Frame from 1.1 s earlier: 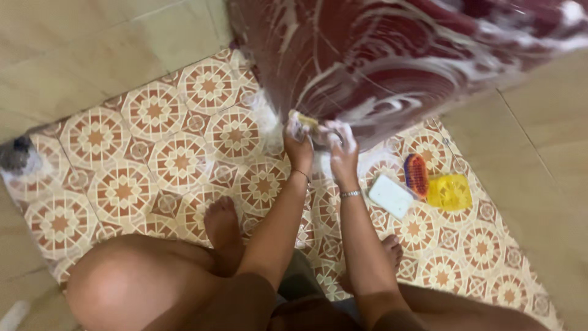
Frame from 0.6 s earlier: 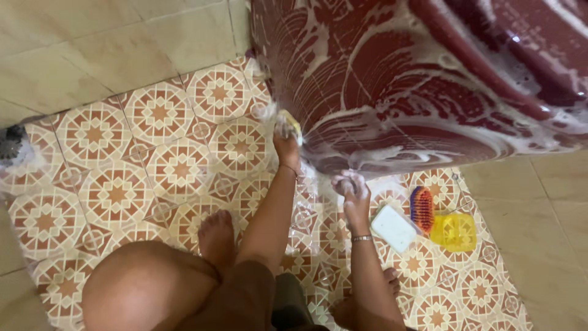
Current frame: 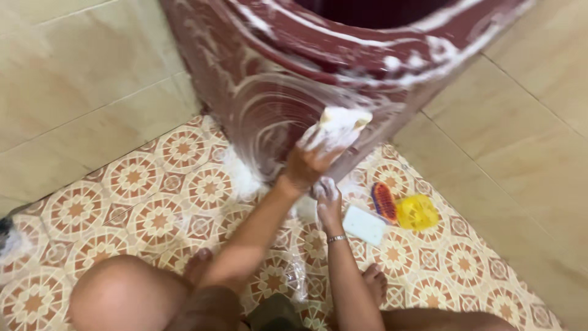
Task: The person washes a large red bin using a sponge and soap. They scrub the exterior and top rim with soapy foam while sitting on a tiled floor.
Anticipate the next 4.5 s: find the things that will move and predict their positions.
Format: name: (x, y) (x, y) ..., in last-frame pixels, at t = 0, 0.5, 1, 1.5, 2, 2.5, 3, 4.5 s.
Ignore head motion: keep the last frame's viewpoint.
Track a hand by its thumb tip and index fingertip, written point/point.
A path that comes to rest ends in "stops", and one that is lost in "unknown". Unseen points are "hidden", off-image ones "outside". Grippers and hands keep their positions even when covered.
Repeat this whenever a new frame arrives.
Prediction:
soapy yellow sponge: (345, 120) (385, 105) (354, 166) (419, 70) (402, 100) (416, 93) (449, 59) (359, 163)
left hand: (337, 153)/(344, 143) (345, 138)/(368, 138) (378, 136)/(399, 122) (408, 109)/(432, 87) (407, 114)/(426, 90) (435, 96)/(452, 71) (446, 86)/(465, 60) (358, 179)/(367, 164)
right hand: (318, 187)/(316, 180) (370, 129)/(384, 110) (343, 175)/(358, 169) (395, 102)/(412, 88) (389, 115)/(401, 100) (405, 104)/(422, 86) (433, 74)/(451, 57) (346, 172)/(350, 165)

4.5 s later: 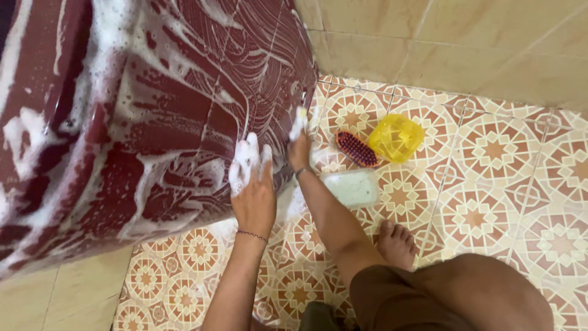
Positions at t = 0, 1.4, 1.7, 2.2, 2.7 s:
soapy yellow sponge: (300, 121) (271, 102) (286, 151) (187, 82) (272, 129)
left hand: (263, 183)/(263, 159) (207, 195)/(197, 182) (214, 194)/(195, 173) (158, 212)/(126, 194) (170, 214)/(129, 203)
right hand: (294, 141)/(293, 130) (265, 138)/(269, 118) (277, 167)/(280, 156) (210, 137)/(194, 105) (267, 151)/(266, 134)

